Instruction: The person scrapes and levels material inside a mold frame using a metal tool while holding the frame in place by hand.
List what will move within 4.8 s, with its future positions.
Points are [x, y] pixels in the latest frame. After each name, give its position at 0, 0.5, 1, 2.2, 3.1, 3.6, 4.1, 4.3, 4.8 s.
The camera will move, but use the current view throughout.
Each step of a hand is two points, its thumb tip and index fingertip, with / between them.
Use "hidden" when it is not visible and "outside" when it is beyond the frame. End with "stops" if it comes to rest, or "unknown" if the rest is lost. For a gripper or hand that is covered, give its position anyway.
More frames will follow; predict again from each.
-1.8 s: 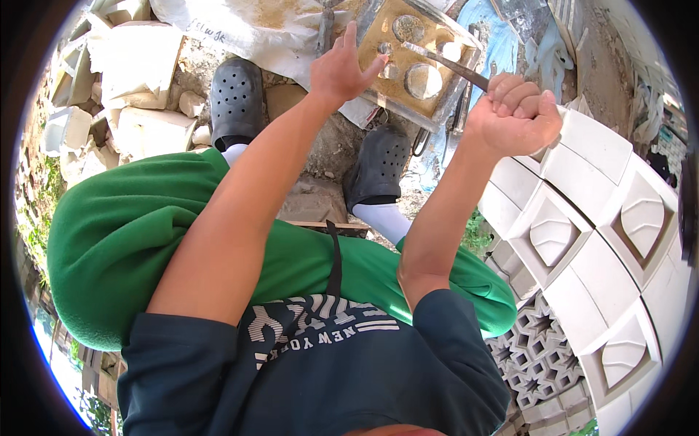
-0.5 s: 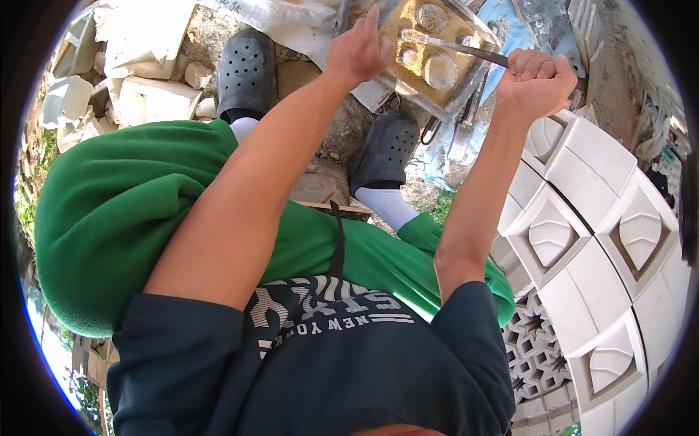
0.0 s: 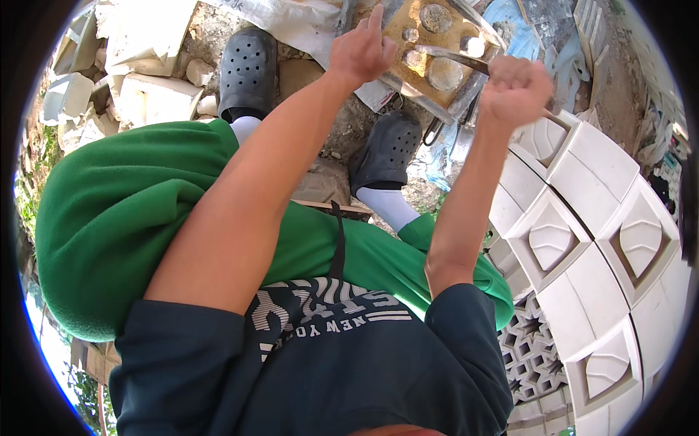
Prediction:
flat-bladed metal chisel tool: [474, 63] [482, 67] [452, 64] [505, 70] [501, 65] [485, 59] [500, 66] [482, 55] [474, 61]
left hand: [388, 40]/[374, 9] [381, 37]/[374, 10] [380, 41]/[372, 18] [377, 40]/[371, 17] [373, 38]/[366, 15] [374, 39]/[365, 15] stops
right hand: [543, 65]/[529, 94] [553, 74]/[535, 104] [509, 83]/[493, 114] [575, 96]/[558, 116] [545, 65]/[531, 90] [529, 53]/[514, 79] [543, 69]/[523, 93] [533, 54]/[520, 81] [524, 56]/[512, 85]

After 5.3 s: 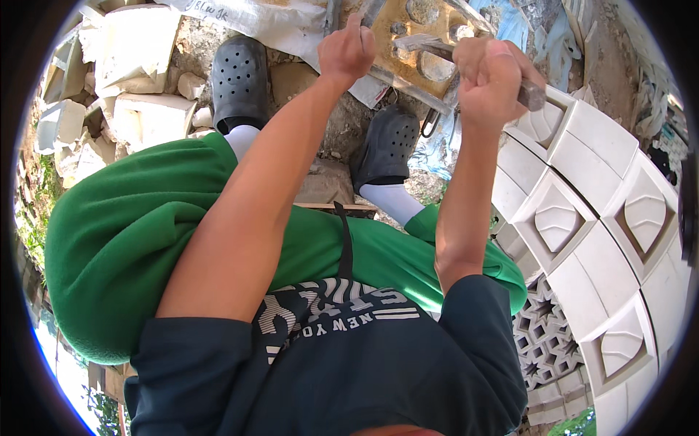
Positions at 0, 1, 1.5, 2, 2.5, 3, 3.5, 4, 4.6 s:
flat-bladed metal chisel tool: [448, 52] [451, 48] [493, 123] [456, 104] [431, 78] [421, 65] [407, 64] [419, 60] [422, 66]
left hand: [364, 32]/[358, 20] [366, 24]/[360, 19] [405, 35]/outside [366, 20]/[359, 17] [360, 10]/[359, 20] [361, 11]/[361, 23] [363, 19]/[357, 21] [359, 10]/[361, 23] [353, 12]/[354, 23]
right hand: [481, 42]/[471, 70] [509, 34]/[501, 68] [560, 137]/[537, 160] [503, 110]/[481, 135] [472, 68]/[473, 95] [478, 58]/[468, 92] [449, 51]/[430, 80] [468, 44]/[449, 74] [482, 52]/[472, 90]

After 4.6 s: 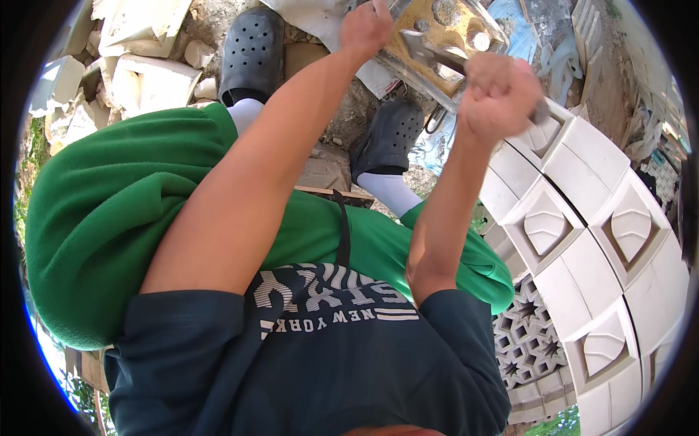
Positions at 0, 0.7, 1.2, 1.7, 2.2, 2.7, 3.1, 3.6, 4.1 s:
flat-bladed metal chisel tool: [455, 63] [434, 55] [426, 61] [439, 68] [440, 68] [457, 55] [523, 81] [515, 65] [516, 63]
left hand: [378, 2]/[374, 13] outside/[372, 13] [329, 25]/[344, 35] [349, 31]/[350, 30] [361, 40]/[365, 30] [353, 40]/[358, 30] [364, 9]/[356, 6] [394, 7]/[378, 14] [391, 7]/[376, 14]
right hand: [513, 61]/[497, 93] [474, 47]/[468, 81] [482, 56]/[482, 92] [492, 66]/[489, 98] [501, 62]/[491, 96] [496, 49]/[484, 80] [586, 89]/[566, 107] [559, 64]/[541, 84] [557, 56]/[541, 64]

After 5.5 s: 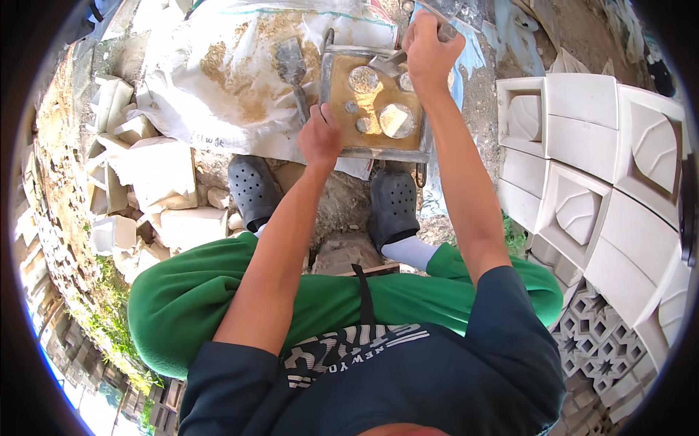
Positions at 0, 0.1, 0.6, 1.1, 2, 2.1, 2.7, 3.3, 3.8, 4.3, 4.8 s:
flat-bladed metal chisel tool: [401, 57] [409, 58] [398, 86] [427, 99] [473, 125] [477, 127] [459, 130] [465, 139] [455, 99] [446, 67] [436, 66]
left hand: [328, 109]/[325, 118] [329, 111]/[325, 120] [331, 109]/[325, 114] [369, 151]/[326, 109] unknown
right hand: [436, 17]/[428, 42] [431, 14]/[424, 38] [421, 45]/[416, 70] [451, 55]/[442, 80] [490, 89]/[490, 121] [499, 91]/[497, 124] [487, 96]/[482, 124] [497, 109]/[492, 138] [479, 60]/[474, 84] [465, 27]/[467, 49] [448, 30]/[452, 51]

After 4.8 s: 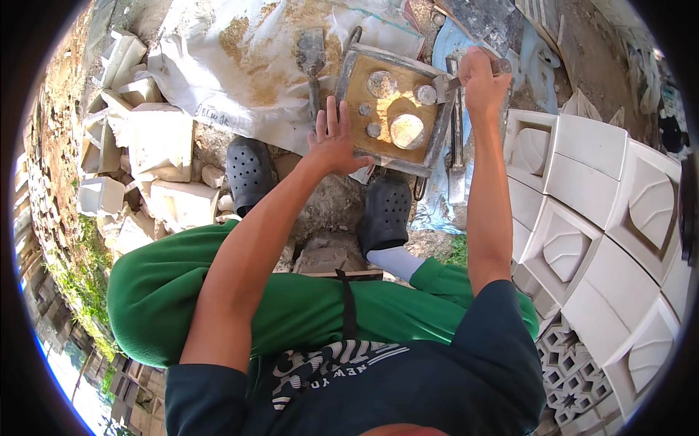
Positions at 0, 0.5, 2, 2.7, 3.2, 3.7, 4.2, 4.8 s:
flat-bladed metal chisel tool: [458, 81] [468, 77] [428, 58] [386, 51] [389, 57] [393, 53] [503, 140] [415, 116]
right hand: [477, 48]/[477, 70] [525, 60]/[514, 88] [451, 25]/[460, 52] [402, 23]/[413, 48] [399, 28]/[407, 54] [416, 10]/[425, 37] [585, 159]/[560, 180] [448, 87]/[452, 116]

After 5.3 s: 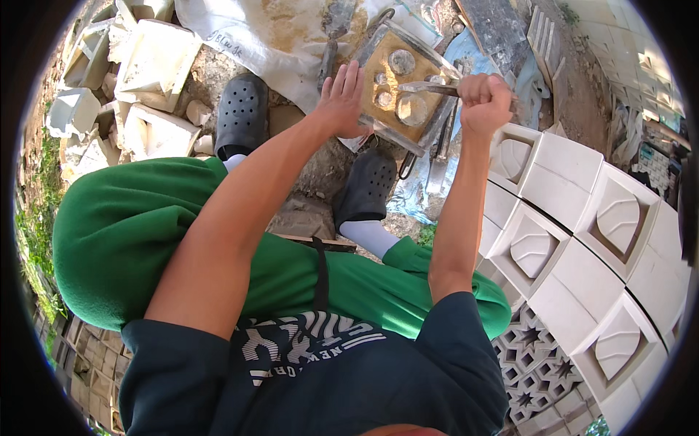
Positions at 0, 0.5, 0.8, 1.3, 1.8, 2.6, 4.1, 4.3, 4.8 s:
flat-bladed metal chisel tool: [448, 90] [449, 94] [445, 90] [430, 97] [427, 113] [417, 126] [404, 70] [390, 62] [382, 78]
right hand: [479, 71]/[478, 97] [483, 74]/[488, 99] [490, 68]/[480, 92] [464, 69]/[456, 95] [452, 93]/[442, 116] [448, 122]/[431, 138] [442, 42]/[431, 68] [421, 27]/[420, 59] [404, 67]/[409, 88]

